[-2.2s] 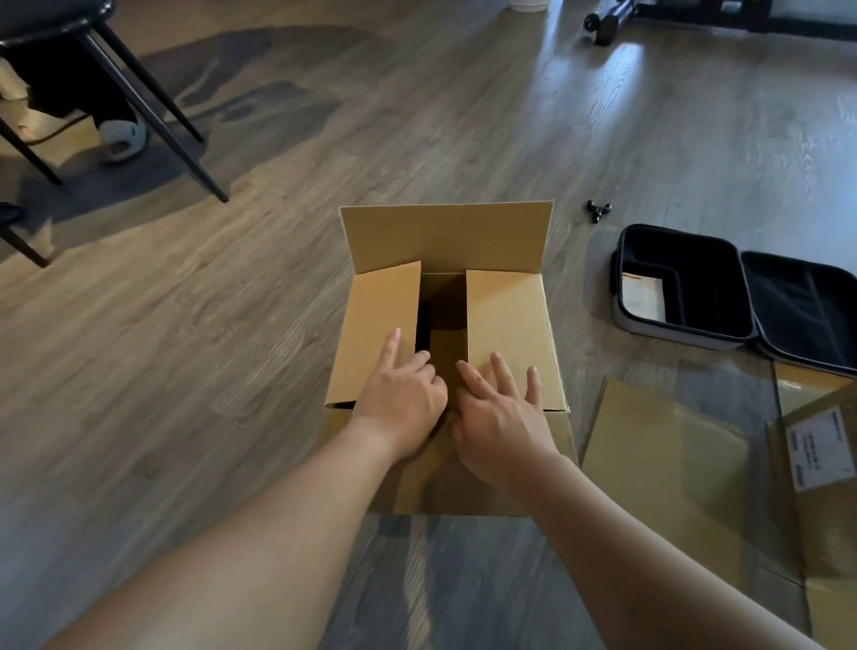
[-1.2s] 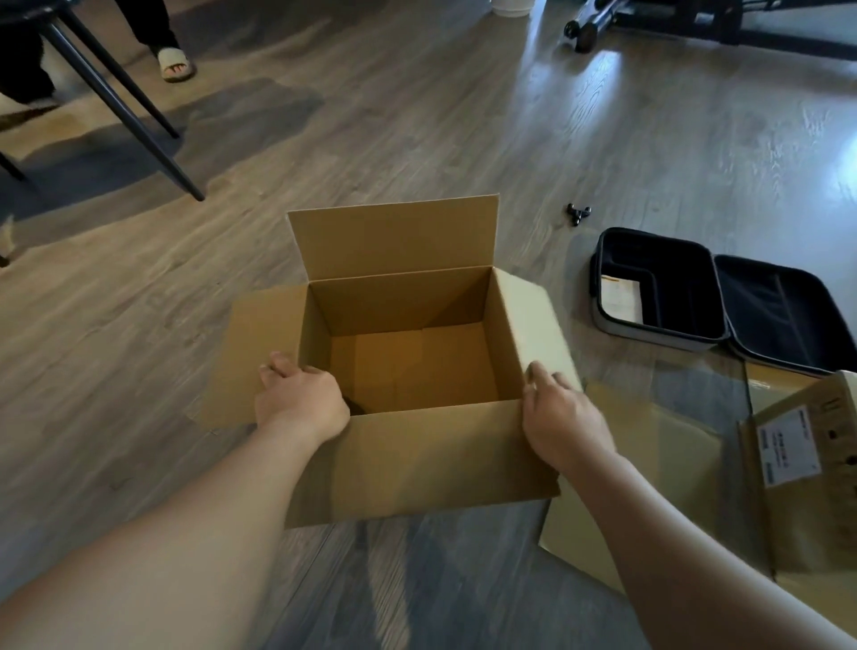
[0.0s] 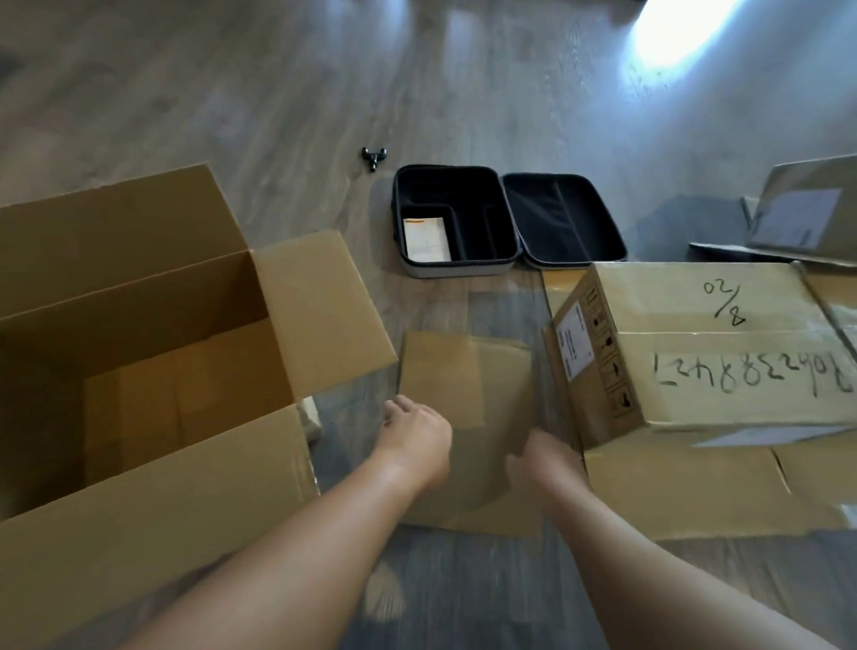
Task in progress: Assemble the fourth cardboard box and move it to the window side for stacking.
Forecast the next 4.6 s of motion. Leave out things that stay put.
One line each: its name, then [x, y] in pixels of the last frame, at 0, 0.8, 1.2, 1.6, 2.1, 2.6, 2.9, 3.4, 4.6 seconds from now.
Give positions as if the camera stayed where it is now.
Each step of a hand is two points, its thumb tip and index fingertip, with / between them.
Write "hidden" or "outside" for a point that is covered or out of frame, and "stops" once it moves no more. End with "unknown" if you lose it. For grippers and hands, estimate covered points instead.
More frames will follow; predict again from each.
brown PICO cardboard box with torn label: [154, 395] [154, 395] [154, 395] [154, 395] [154, 395] [154, 395] [154, 395] [154, 395] [227, 351]
flat cardboard insert sheet: [469, 432] [472, 426] [501, 376] [499, 314] [318, 344] [238, 365] [221, 364] [151, 380] [197, 387]
left hand: [416, 443]/[401, 402] [425, 443]/[420, 431] [456, 402]/[449, 384] [451, 338]/[441, 328] [247, 367]/[243, 359] [141, 385]/[88, 391] [132, 403]/[102, 400] [27, 426]/[23, 410] [16, 417]/outside
right hand: [511, 456]/[525, 444] [510, 443]/[525, 412] [539, 397]/[549, 378] [534, 343]/[544, 323] [387, 342]/[388, 354] [318, 380]/[313, 401] [297, 386]/[296, 396] [270, 392]/[288, 361] [356, 349]/[360, 329]

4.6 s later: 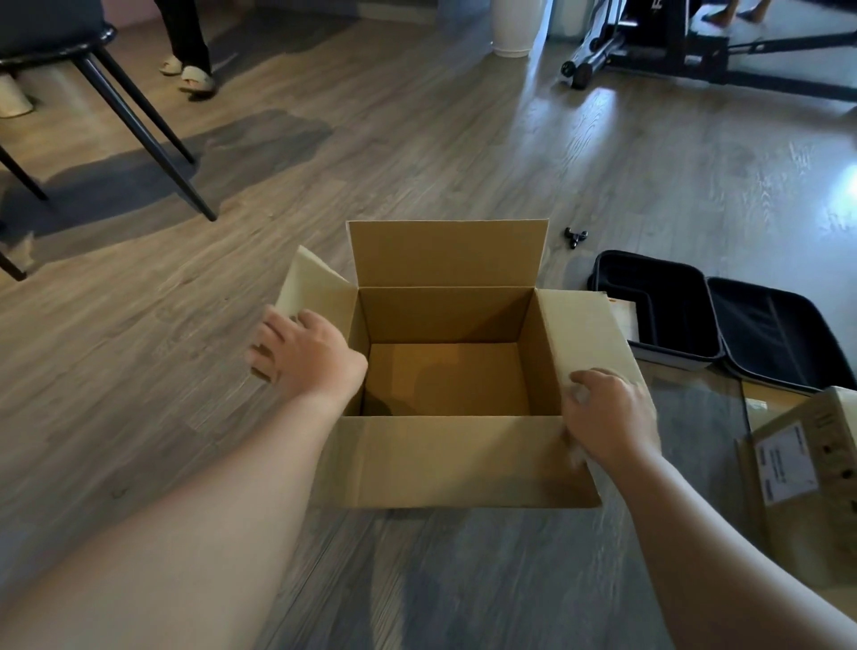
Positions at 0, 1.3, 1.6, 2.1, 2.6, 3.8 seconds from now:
brown PICO cardboard box with torn label: [453, 362] [442, 355] [443, 358] [454, 347] [487, 375] [553, 401]
left hand: [344, 360]/[313, 335] [385, 381]/[371, 362] [367, 380]/[356, 353] [335, 380]/[338, 393] [413, 398]/[394, 364] [506, 396]/[476, 328]
right hand: [575, 392]/[576, 376] [497, 372]/[489, 353] [565, 418]/[525, 380] [562, 367]/[565, 362] [579, 387]/[585, 368] [636, 405]/[650, 376]

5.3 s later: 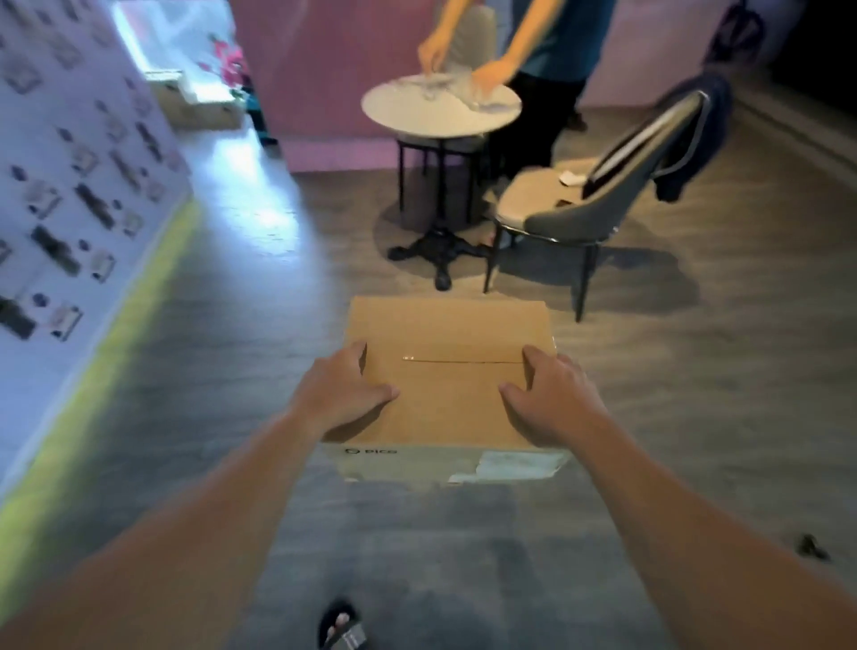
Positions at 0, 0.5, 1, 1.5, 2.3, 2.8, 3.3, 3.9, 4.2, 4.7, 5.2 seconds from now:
brown PICO cardboard box with torn label: [449, 389] [254, 302] [187, 191] [155, 130] [182, 61] [181, 42] [184, 31] [178, 22] [172, 17] [186, 33] [211, 71]
left hand: [399, 386]/[378, 356] [174, 294]/[142, 266] [127, 170]/[100, 153] [100, 96]/[84, 92] [147, 33]/[140, 30] [151, 19]/[146, 17] [159, 9]/[152, 8] [155, 1]/[148, 1] outside [162, 17]/[162, 15] [187, 57]/[189, 55]
right hand: [502, 377]/[525, 352] [273, 266]/[297, 254] [206, 157]/[224, 154] [165, 94]/[181, 93] [187, 32]/[200, 34] [186, 18]/[196, 20] [189, 6]/[197, 8] [183, 1]/[190, 3] outside/[185, 0] [192, 17]/[199, 15] [212, 56]/[219, 51]

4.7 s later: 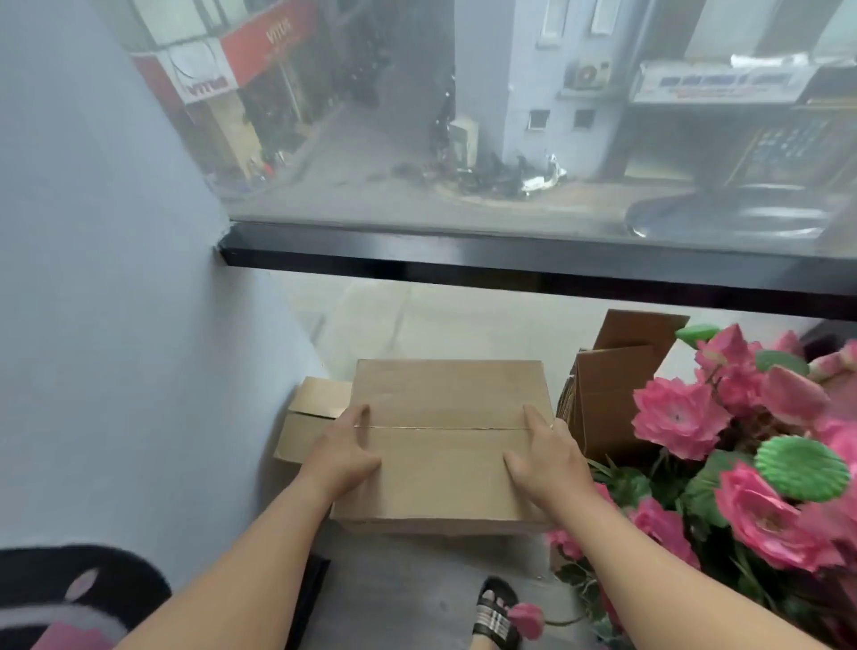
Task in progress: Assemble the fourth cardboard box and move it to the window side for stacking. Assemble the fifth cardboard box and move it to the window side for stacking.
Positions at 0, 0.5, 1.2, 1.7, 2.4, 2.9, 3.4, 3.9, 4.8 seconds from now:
brown PICO cardboard box with torn label: [447, 444] [470, 444] [470, 450] [470, 454] [470, 454] hidden hidden hidden hidden
left hand: [373, 456]/[372, 403] [415, 439]/[417, 407] [420, 445]/[423, 421] [416, 429]/[414, 416] [562, 353]/[548, 346] outside unknown
right hand: [506, 450]/[525, 405] [499, 447]/[519, 411] [501, 457]/[515, 429] [498, 449]/[512, 428] [633, 391]/[661, 400] outside unknown

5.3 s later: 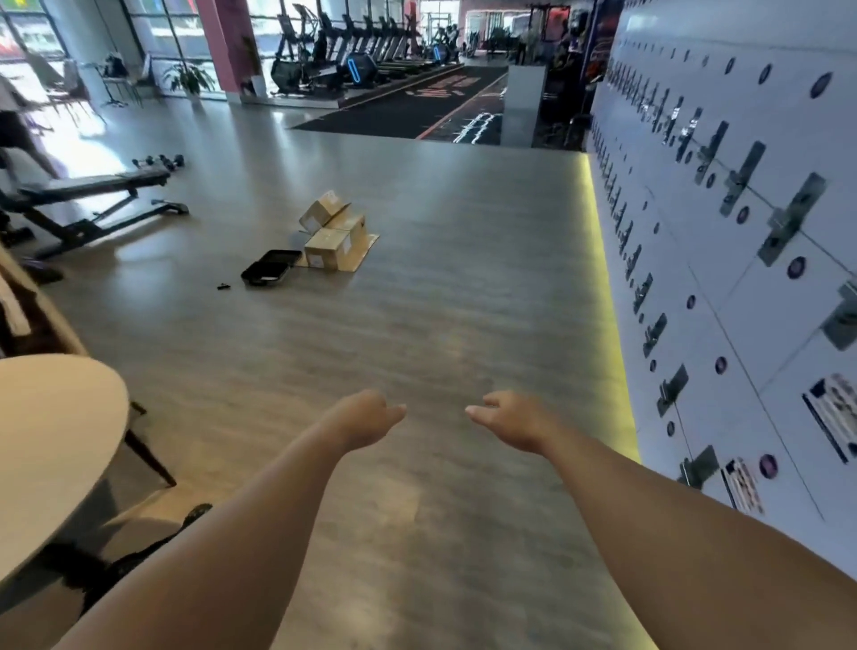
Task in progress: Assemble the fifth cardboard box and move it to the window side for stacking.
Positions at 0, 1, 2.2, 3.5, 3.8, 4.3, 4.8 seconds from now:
left hand: [405, 405]/[385, 423] [426, 197]/[417, 209] [419, 137]/[415, 146] [349, 133]/[348, 139] [337, 140]/[338, 147] [328, 181]/[327, 188] [319, 197]/[317, 204]
right hand: [464, 409]/[484, 407] [453, 202]/[461, 209] [433, 135]/[438, 143] [359, 125]/[358, 131] [344, 132]/[343, 138] [333, 173]/[328, 177] [329, 194]/[325, 196]

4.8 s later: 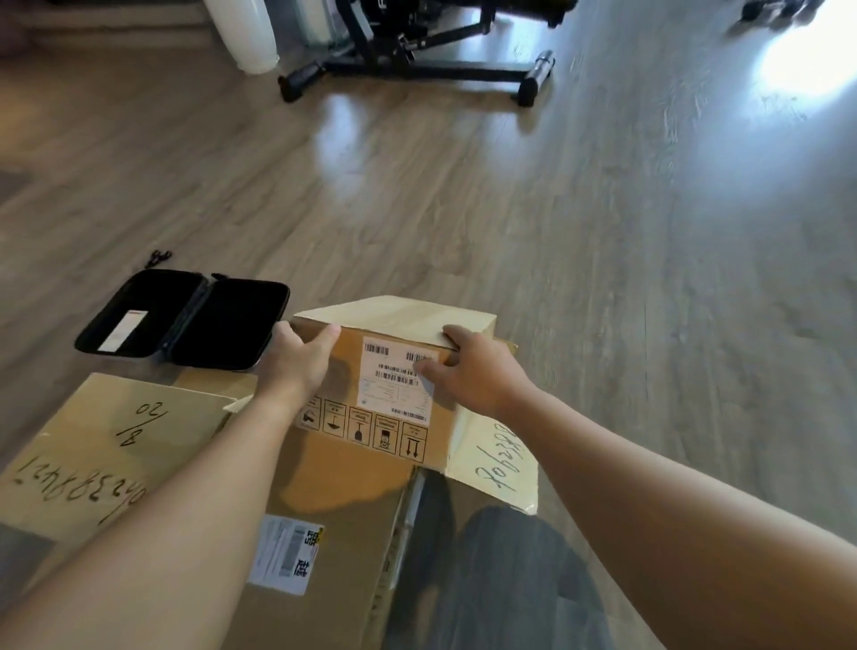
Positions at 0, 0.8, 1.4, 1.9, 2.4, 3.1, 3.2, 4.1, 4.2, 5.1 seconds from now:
cardboard box with white labels and handwritten flaps: [388, 382] [513, 341] [608, 330] [610, 357] [615, 386] [633, 384] [633, 384] [658, 412] [656, 421] [664, 418]
left hand: [333, 322]/[306, 332] [564, 324]/[562, 264] [678, 407]/[714, 387] [570, 433]/[578, 405] [572, 427]/[552, 387] [609, 444]/[595, 421] [615, 452]/[597, 420] [574, 409]/[565, 379] [566, 402]/[567, 380] [623, 418]/[606, 421]
right hand: [418, 361]/[437, 343] [590, 396]/[595, 363] [701, 411]/[754, 340] [680, 443]/[699, 387] [699, 446]/[729, 403] [752, 491]/[733, 452] [737, 474]/[728, 420] [572, 465]/[582, 437] [585, 451]/[593, 431] [752, 483]/[758, 447]

